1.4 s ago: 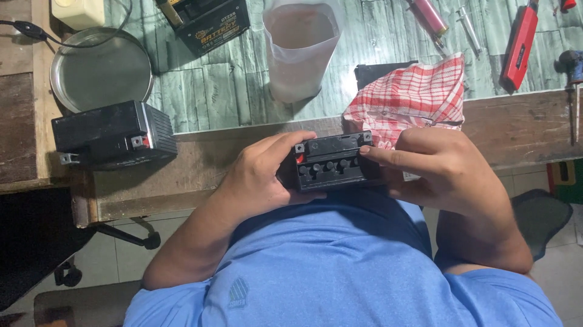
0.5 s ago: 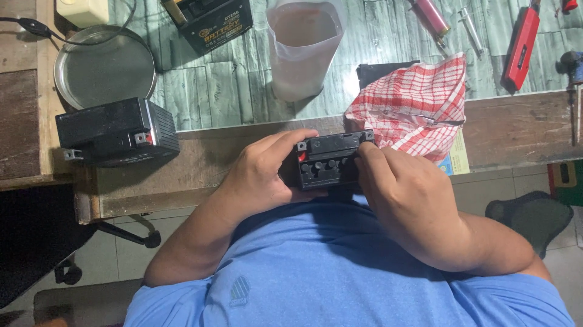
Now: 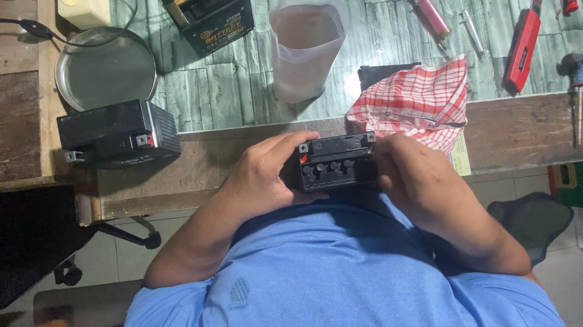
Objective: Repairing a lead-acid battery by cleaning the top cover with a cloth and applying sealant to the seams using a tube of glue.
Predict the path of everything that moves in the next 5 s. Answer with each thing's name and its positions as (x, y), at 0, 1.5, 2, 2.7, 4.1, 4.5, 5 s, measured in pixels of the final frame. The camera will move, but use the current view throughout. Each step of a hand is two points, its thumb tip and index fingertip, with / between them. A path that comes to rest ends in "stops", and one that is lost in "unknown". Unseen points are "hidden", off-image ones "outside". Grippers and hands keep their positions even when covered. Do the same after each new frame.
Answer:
black lead-acid battery with exposed cell caps: (337, 163) (341, 161) (341, 161) (347, 172) (335, 161) (344, 166) (371, 179)
left hand: (327, 195)/(318, 135) (330, 196)/(320, 135) (327, 198)/(317, 133) (330, 176)/(336, 165) (292, 194)/(293, 129) (304, 193)/(297, 136) (317, 228)/(318, 159)
right hand: (383, 170)/(378, 158) (392, 183)/(378, 161) (377, 191)/(376, 127) (385, 157)/(376, 153) (378, 168)/(351, 116) (376, 158)/(333, 118) (395, 167)/(344, 123)

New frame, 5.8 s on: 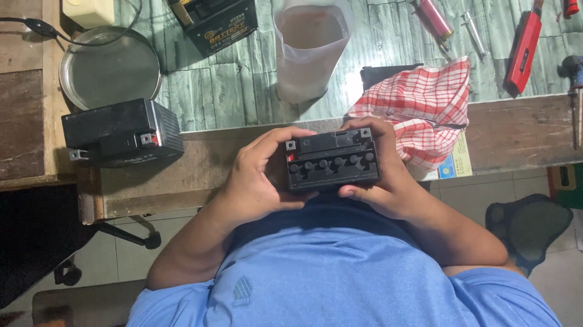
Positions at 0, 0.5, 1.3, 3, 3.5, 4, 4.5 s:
yellow T-7000 glue tube: hidden hidden outside outside (346, 174) (358, 171) (367, 166)
small white glue cap: hidden hidden hidden hidden (364, 150) (341, 159) (321, 167)
left hand: (318, 197)/(310, 132) (313, 194)/(311, 129) (310, 188)/(308, 124) outside (342, 204)/(316, 189) (324, 180)/(331, 159) (320, 173)/(323, 165)
right hand: (341, 189)/(356, 125) (335, 185)/(351, 122) (340, 179)/(353, 117) (409, 206)/(445, 191) (344, 195)/(331, 190) (376, 172)/(382, 182) (383, 171)/(373, 168)

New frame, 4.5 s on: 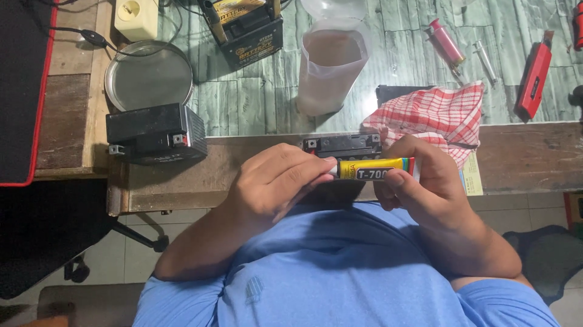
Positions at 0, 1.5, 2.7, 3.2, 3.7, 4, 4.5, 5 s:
yellow T-7000 glue tube: (373, 169) (357, 172) (374, 164) (378, 169) (365, 174) (360, 174) (383, 162) (386, 157)
small white glue cap: (332, 166) (314, 171) hidden (262, 124) stops
left hand: (331, 173)/(333, 166) (309, 157)/(310, 178) (325, 165)/(330, 157) (328, 158)/(326, 160) (335, 173)/(324, 179) (312, 170)/(307, 180) (297, 152)/(290, 160) (302, 145)/(311, 146)
right hand: (389, 177)/(380, 175) (374, 180)/(372, 171) (406, 177)/(397, 169) (408, 171)/(398, 176) (365, 193)/(362, 167) (362, 187)/(363, 168) (378, 178)/(393, 157) (383, 176)/(394, 145)

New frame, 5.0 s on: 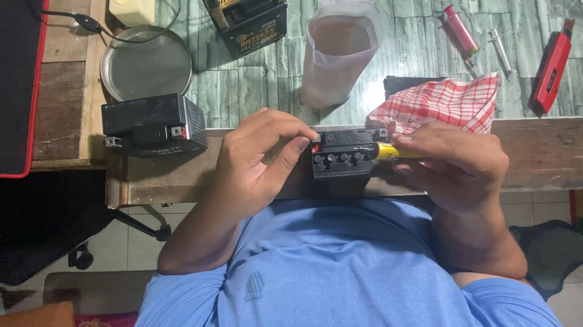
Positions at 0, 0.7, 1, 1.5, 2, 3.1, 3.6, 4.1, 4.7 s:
yellow T-7000 glue tube: (394, 152) (417, 150) (418, 145) (365, 177) (361, 170) (356, 170) (355, 174) (351, 175) (351, 189)
left hand: (305, 139)/(314, 139) (311, 178)/(317, 128) (303, 189)/(305, 130) (333, 187)/(322, 126) (333, 188)/(322, 128) (334, 187)/(325, 127) (329, 188)/(327, 123) stops
right hand: (389, 171)/(402, 139) (401, 162)/(413, 141) (414, 156)/(413, 135) (372, 182)/(357, 165) (371, 171)/(354, 159) (371, 175)/(359, 166) (368, 181)/(360, 175) (368, 183)/(362, 179) (354, 213)/(356, 191)

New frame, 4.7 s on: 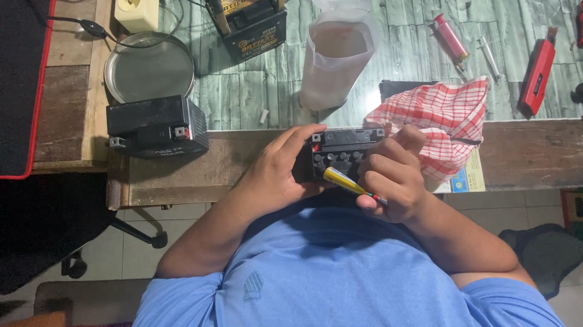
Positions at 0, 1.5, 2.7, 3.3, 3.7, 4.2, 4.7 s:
yellow T-7000 glue tube: (351, 185) (358, 177) (363, 172) (368, 169) (372, 168) (377, 168) (380, 167)
right hand: (355, 207)/(356, 187) (372, 176)/(367, 178) (379, 165)/(372, 174) (383, 161)/(375, 173) (385, 160)/(381, 173) (389, 159)/(384, 173) (391, 158)/(388, 172)

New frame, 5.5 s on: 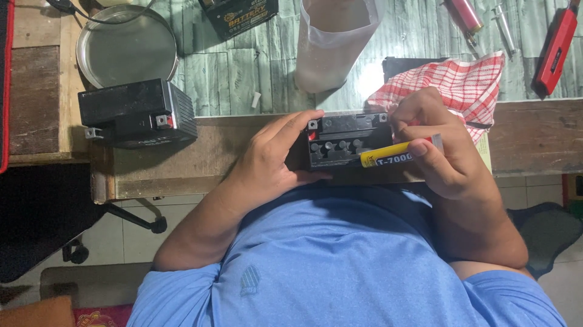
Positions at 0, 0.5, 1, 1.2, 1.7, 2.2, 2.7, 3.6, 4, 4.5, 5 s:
black lead-acid battery with exposed cell caps: (348, 140) (348, 141) (351, 149) stops
yellow T-7000 glue tube: (394, 153) (399, 153) (410, 164) (411, 163) (415, 163) (423, 163) (426, 159) (428, 147) (417, 145) (406, 149) (406, 147)
left hand: (335, 177)/(322, 114) (334, 178)/(322, 114) (335, 172)/(323, 122) (330, 162)/(323, 121) (303, 150)/(322, 123) (331, 165)/(323, 123) (317, 152)/(322, 124) (336, 178)/(322, 123) (333, 174)/(322, 122) (335, 180)/(323, 121) (335, 181)/(321, 121)
right hand: (416, 137)/(402, 159) (419, 137)/(399, 157) (431, 155)/(417, 166) (432, 152)/(422, 166) (435, 152)/(424, 165) (444, 153)/(430, 162) (446, 146)/(434, 157) (442, 131)/(441, 145) (420, 135)/(421, 129) (398, 148)/(409, 133) (420, 135)/(406, 135)

